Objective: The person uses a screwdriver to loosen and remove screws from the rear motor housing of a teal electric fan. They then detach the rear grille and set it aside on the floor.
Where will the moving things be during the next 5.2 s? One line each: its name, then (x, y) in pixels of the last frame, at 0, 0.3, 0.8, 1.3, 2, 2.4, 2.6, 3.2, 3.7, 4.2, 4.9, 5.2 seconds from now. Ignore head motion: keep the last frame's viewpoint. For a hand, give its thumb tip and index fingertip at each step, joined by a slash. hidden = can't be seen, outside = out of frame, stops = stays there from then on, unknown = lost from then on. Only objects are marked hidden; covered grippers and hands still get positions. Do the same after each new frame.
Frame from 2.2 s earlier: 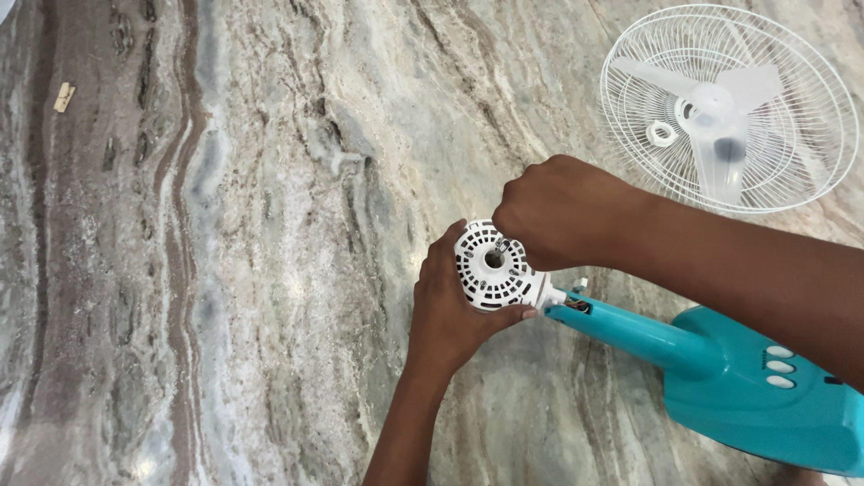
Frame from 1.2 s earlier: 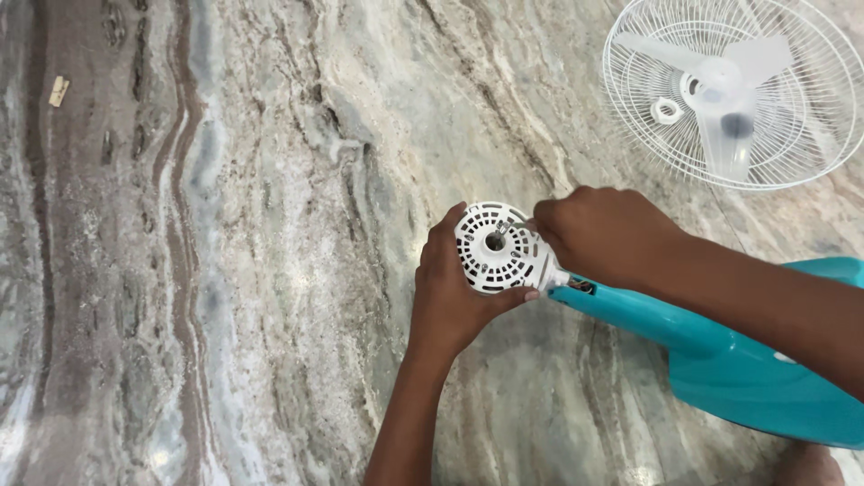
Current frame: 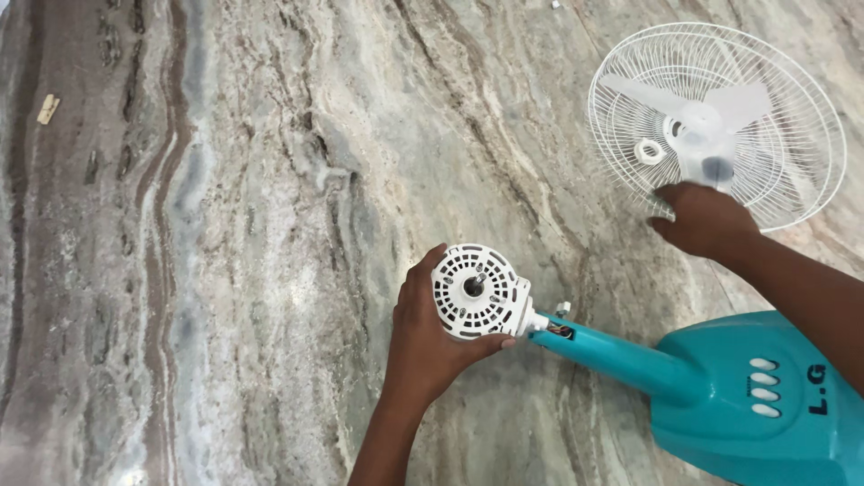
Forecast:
green-handled screwdriver: (661, 204) (663, 207) (669, 204) (632, 243) (619, 208) (511, 244) (503, 241) (568, 209) (549, 229) (525, 217) (507, 233) (488, 255)
white wire grille with fan blade and nuts: (717, 128) (715, 136) (723, 144) (709, 163) (708, 110) (525, 117) (508, 127) (469, 104) stops
right hand: (650, 224)/(659, 192) (659, 224)/(666, 211) (661, 216)/(662, 203) (625, 263)/(632, 249) (624, 214)/(612, 200) (533, 241)/(522, 235) (523, 232)/(517, 229) (567, 224)/(574, 174) (559, 244)/(542, 222) (521, 232)/(516, 219) (496, 248)/(498, 238) (516, 252)/(500, 246)

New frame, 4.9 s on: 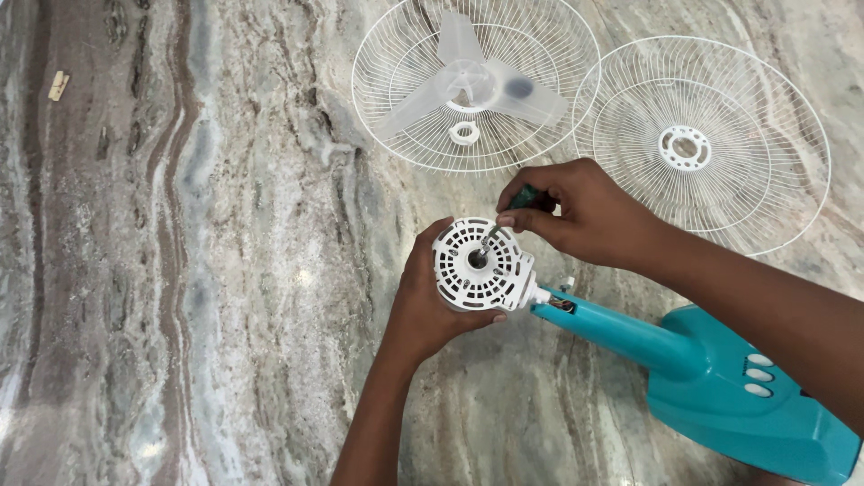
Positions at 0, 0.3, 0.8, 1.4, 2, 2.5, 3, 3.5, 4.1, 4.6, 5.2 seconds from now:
green-handled screwdriver: (513, 209) (494, 232) (488, 240) (489, 230) (496, 225) (490, 241) (492, 230) (494, 233) (493, 229) (490, 237) (519, 232)
right hand: (502, 224)/(504, 215) (521, 229)/(506, 223) (510, 234)/(514, 228) (491, 225)/(518, 209) (506, 222)/(506, 203) (514, 222)/(511, 221) (504, 221)/(519, 212) (510, 222)/(519, 208) (509, 228)/(521, 211) (510, 226)/(513, 204) (521, 222)/(548, 250)

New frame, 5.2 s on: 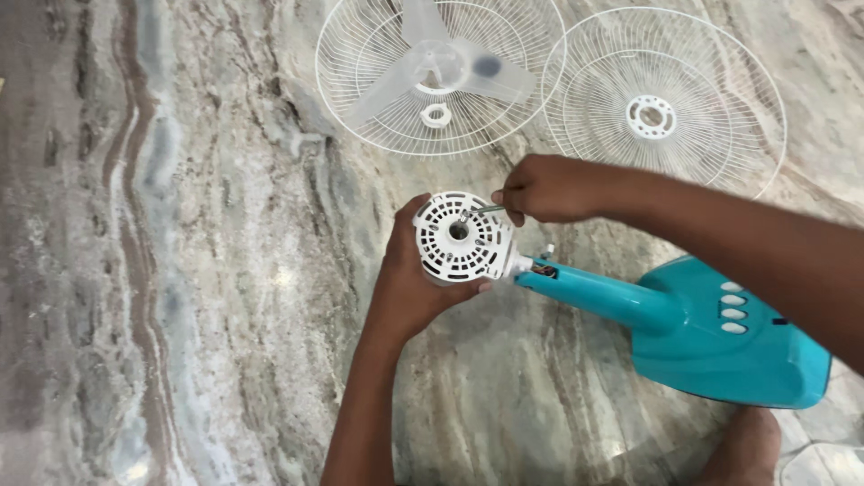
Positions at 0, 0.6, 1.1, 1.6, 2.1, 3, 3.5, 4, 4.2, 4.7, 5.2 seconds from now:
green-handled screwdriver: (497, 208) (509, 231) (506, 229) (488, 230) (482, 232) (493, 223) (476, 180) (455, 201) (454, 202) (448, 210) (432, 225)
right hand: (497, 198)/(526, 224) (536, 238)/(509, 223) (540, 231)/(508, 219) (537, 236)/(515, 221) (528, 238)/(522, 230) (511, 227)/(525, 217) (481, 193)/(474, 172) (469, 199)/(456, 190) (474, 199)/(460, 192) (485, 206)/(458, 198) (458, 219)/(456, 207)

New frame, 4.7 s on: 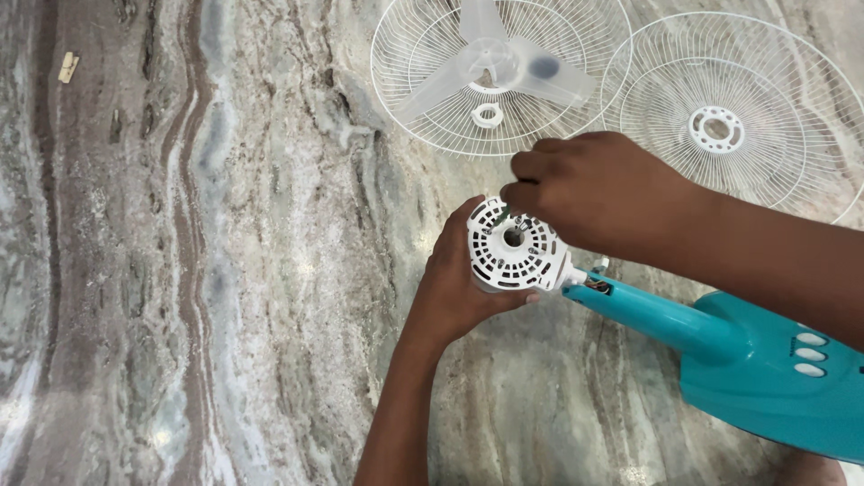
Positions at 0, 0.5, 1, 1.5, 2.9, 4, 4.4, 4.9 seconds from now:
green-handled screwdriver: (506, 212) (488, 226) (485, 220) (489, 221) (545, 242) (496, 252) (510, 251) (603, 131)
right hand: (547, 210)/(519, 200) (517, 222)/(514, 209) (517, 230)/(515, 208) (525, 223)/(523, 211) (545, 261)/(535, 234) (538, 270)/(516, 243) (521, 252)/(538, 237) (584, 145)/(579, 132)

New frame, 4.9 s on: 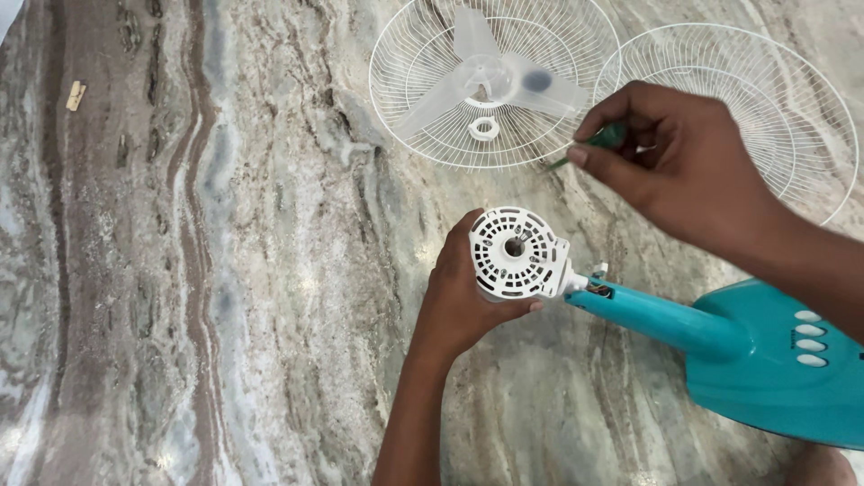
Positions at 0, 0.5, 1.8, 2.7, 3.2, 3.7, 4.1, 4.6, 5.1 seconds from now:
green-handled screwdriver: (594, 143) (553, 204) (535, 202) (543, 202) (541, 201) (530, 206) (533, 198) (532, 193) (579, 200)
right hand: (576, 157)/(570, 145) (569, 204)/(549, 195) (557, 200)/(535, 191) (560, 202)/(542, 189) (548, 211)/(540, 195) (523, 221)/(523, 205) (522, 213)/(528, 195) (517, 211)/(533, 192) (587, 198)/(581, 188)

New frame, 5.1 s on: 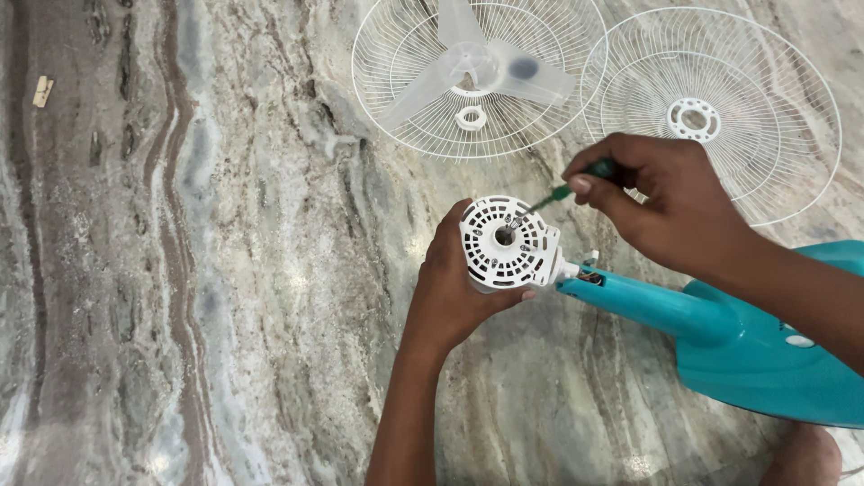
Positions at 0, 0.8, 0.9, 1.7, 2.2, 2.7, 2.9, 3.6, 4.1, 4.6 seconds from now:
green-handled screwdriver: (567, 189) (557, 222) (550, 229) (547, 210) (559, 211) (544, 238) (543, 239) (515, 235) (522, 210) (516, 211)
teal fan body with white motor housing: (657, 309) (657, 309) (658, 310) (656, 308) (658, 309) (659, 314) (661, 315) (688, 343) (657, 313) (659, 307)
right hand: (575, 187)/(568, 177) (556, 240)/(553, 222) (549, 247)/(548, 228) (532, 231)/(544, 219) (549, 214)/(557, 212) (555, 249)/(541, 234) (550, 250)/(539, 235) (499, 258)/(509, 241) (517, 236)/(516, 218) (522, 225)/(511, 210)

